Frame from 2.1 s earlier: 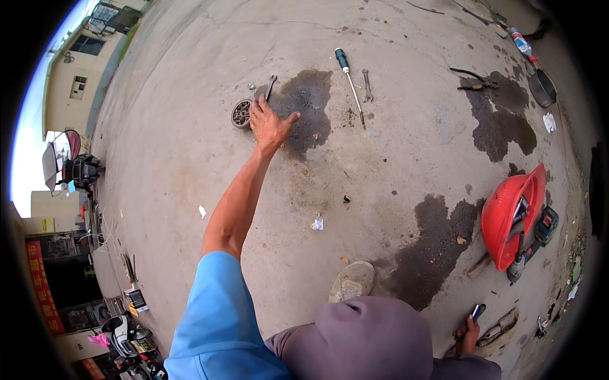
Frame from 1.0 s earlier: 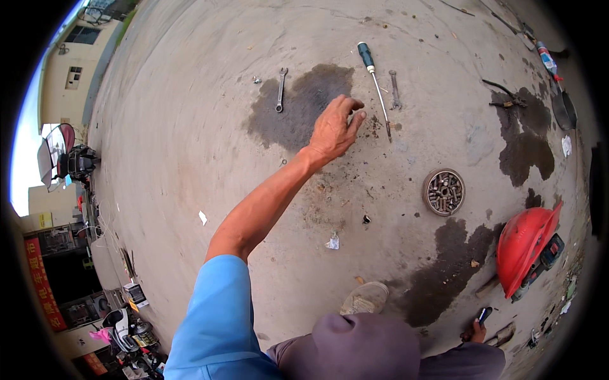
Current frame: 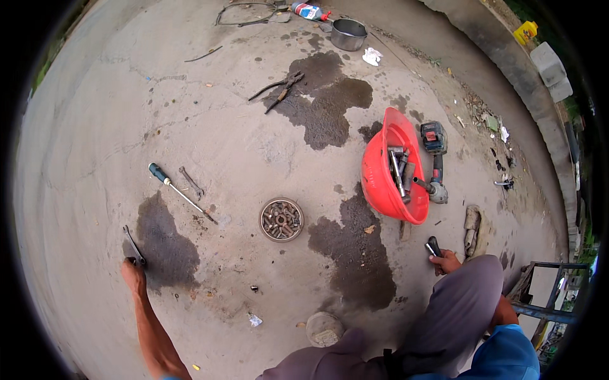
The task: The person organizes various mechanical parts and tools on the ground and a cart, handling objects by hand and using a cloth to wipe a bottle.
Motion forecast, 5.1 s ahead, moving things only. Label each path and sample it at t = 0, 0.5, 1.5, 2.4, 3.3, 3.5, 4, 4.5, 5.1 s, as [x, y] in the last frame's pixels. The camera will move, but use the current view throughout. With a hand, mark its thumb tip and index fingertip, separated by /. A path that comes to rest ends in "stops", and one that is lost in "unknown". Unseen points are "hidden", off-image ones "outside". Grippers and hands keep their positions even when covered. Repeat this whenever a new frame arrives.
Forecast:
green-handled screwdriver: [178, 190] [178, 190] [120, 252] [275, 99] [504, 156] [533, 203] hidden hidden hidden
silver combination wrench: [134, 244] [134, 244] [128, 241] hidden hidden hidden [575, 277] hidden hidden
dull open-ended wrench: [191, 182] [191, 182] [124, 248] hidden hidden hidden hidden hidden hidden
dark pliers: [279, 90] [279, 90] [279, 90] [263, 92] [492, 166] [514, 183] hidden hidden hidden
dirty beige cloth: [474, 232] [474, 232] [474, 232] [474, 232] [474, 232] [474, 232] [474, 232] [474, 232] [469, 257]
left hand: [136, 262]/[134, 260] [267, 173]/[256, 157] [131, 252]/[128, 258] [261, 114]/[255, 113] [482, 189]/[467, 194] [499, 215]/[496, 202] [519, 262]/[535, 246] [492, 256]/[493, 242] [384, 276]/[379, 266]
right hand: [430, 257]/[434, 258] [430, 256]/[432, 258] [432, 258]/[437, 262] [435, 269]/[436, 256] [514, 221]/[485, 180] [524, 197]/[507, 196] unknown

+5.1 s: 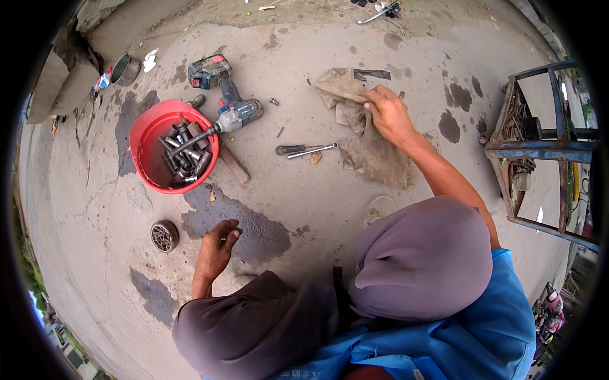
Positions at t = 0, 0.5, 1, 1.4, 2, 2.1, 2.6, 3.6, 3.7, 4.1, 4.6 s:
round metal tin of bolts: [165, 236] [165, 236] [165, 236] [165, 236] [165, 236] [163, 241] [150, 175] [150, 167] stops
wooden-handled hammer: [226, 157] [226, 157] [226, 157] [226, 157] [226, 157] [226, 157] [226, 157] [226, 157] [226, 157] [226, 157] [187, 61]
silver socket wrench and black-handled tool: [304, 150] [301, 157] [297, 163] [269, 165] [381, 109] [382, 110] [374, 127] [375, 132] [373, 132] [370, 136] [359, 134]
dirty beige cloth: [366, 128] [327, 124] [321, 120] [329, 115] stops
left hand: [236, 231]/[235, 222] [300, 164]/[298, 158] [289, 180]/[283, 178] [277, 194]/[272, 190] [193, 238]/[162, 241] [181, 242]/[153, 251] [163, 177]/[142, 186] [163, 125]/[172, 121] [183, 138]/[183, 138] [199, 127]/[185, 130] [184, 72]/[186, 74]
right hand: [369, 107]/[362, 96] [321, 155]/[313, 148] [328, 145]/[310, 136] [333, 133]/[326, 116] [367, 114]/[367, 122] [371, 118]/[377, 114] [362, 142]/[383, 109] [369, 137]/[375, 128] [365, 138]/[370, 129] [368, 138]/[375, 128] [359, 141]/[366, 132]

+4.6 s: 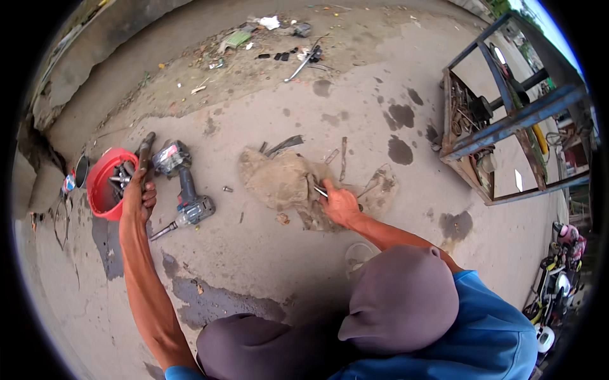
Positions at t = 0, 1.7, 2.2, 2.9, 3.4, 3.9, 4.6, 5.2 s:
wooden-handled hammer: [143, 163] [402, 124] stops
dirty beige cloth: [287, 184] [287, 192] [300, 197] [308, 197] [302, 194] [271, 188] stops
small dark open-ended wrench: hidden hidden hidden hidden hidden hidden [41, 164] [62, 196]
left hand: [143, 170]/[146, 172] [283, 250]/[275, 224] [179, 294]/[171, 288] [101, 302]/[100, 300] [78, 235]/[74, 226] [84, 235]/[81, 235] [41, 169]/[40, 160] [59, 189]/[55, 172]

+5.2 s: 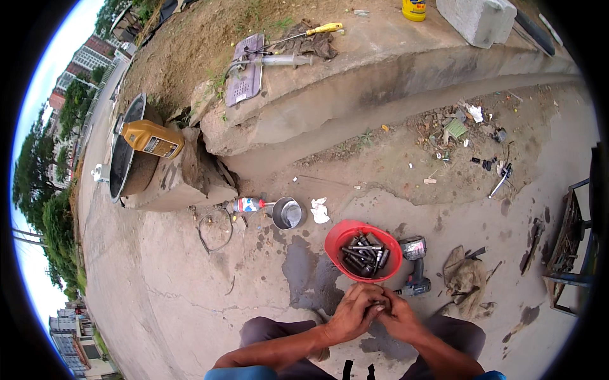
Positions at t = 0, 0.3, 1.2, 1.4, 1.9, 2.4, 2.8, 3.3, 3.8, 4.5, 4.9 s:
dirty beige cloth: [465, 279] [465, 279] [486, 298] [509, 335] hidden hidden hidden [531, 29] hidden hidden hidden
long yellow-handled screwdriver: [309, 32] [309, 32] [309, 32] [309, 32] [309, 32] [309, 32] [309, 32] [301, 94] [322, 64] outside hidden
small dark open-ended wrench: [336, 284] [376, 309] [404, 344] [477, 327] hidden hidden hidden hidden hidden hidden hidden
left hand: [381, 303]/[381, 294] [374, 296]/[370, 295] [407, 347]/[410, 344] [478, 340]/[479, 332] unknown
right hand: [374, 312]/[374, 287] [380, 320]/[382, 310] [506, 317]/[500, 324] [531, 356]/[521, 355] unknown

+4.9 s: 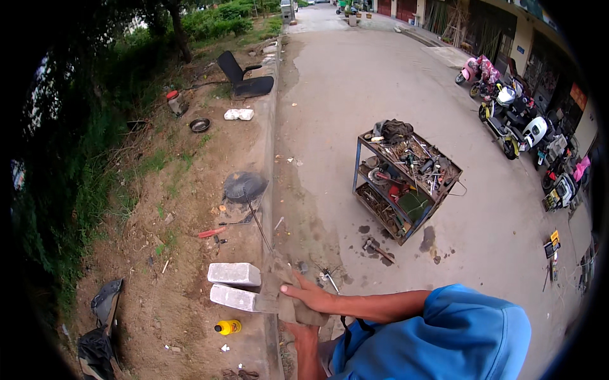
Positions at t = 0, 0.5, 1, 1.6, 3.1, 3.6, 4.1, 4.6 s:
dirty beige cloth: [290, 293] [299, 265] [319, 246] [330, 242] [426, 282] [432, 292] [384, 264] [332, 298]
long yellow-handled screwdriver: [266, 242] [309, 276] [335, 276] [323, 213] [399, 224] [427, 142] hidden hidden
left hand: [309, 302]/[287, 293] [306, 278]/[310, 273] [338, 297]/[327, 287] [317, 266]/[312, 263] [395, 220]/[397, 216] [406, 220]/[407, 211] outside outside
right hand: [284, 287]/[283, 273] [306, 249]/[302, 263] [330, 211]/[327, 219] [328, 222]/[316, 236] [443, 273]/[434, 278] [457, 285]/[446, 286] [401, 242]/[394, 249] [334, 270]/[336, 276]

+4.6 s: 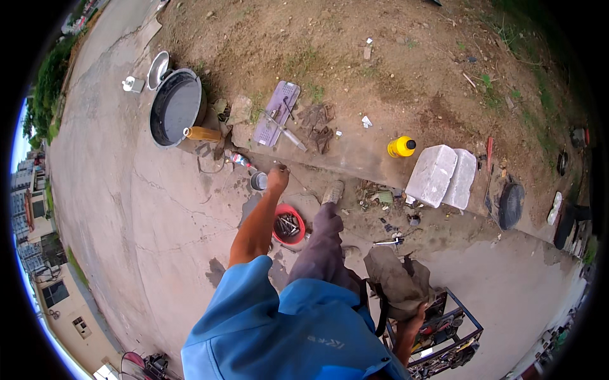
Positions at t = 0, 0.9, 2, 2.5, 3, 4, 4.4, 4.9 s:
dirty beige cloth: [398, 280] [369, 210] [370, 233] [393, 299] [431, 269] [418, 306] [432, 309] [432, 313]
small thin metal tool: hidden hidden [387, 255] [397, 273] [407, 290] [398, 314] [404, 307] [423, 348]
left hand: [281, 169]/[279, 169] [306, 124]/[300, 127] [376, 271]/[381, 258] [398, 290]/[402, 281] [402, 288]/[396, 283] [397, 308]/[395, 301] [400, 303]/[398, 297] [405, 298]/[404, 290]
right hand: [426, 303]/[415, 292] [386, 230]/[391, 226] [401, 243]/[400, 234] [420, 285]/[417, 279] [407, 290]/[418, 290] [426, 321]/[421, 317] [415, 311]/[421, 308] [416, 350]/[413, 346]

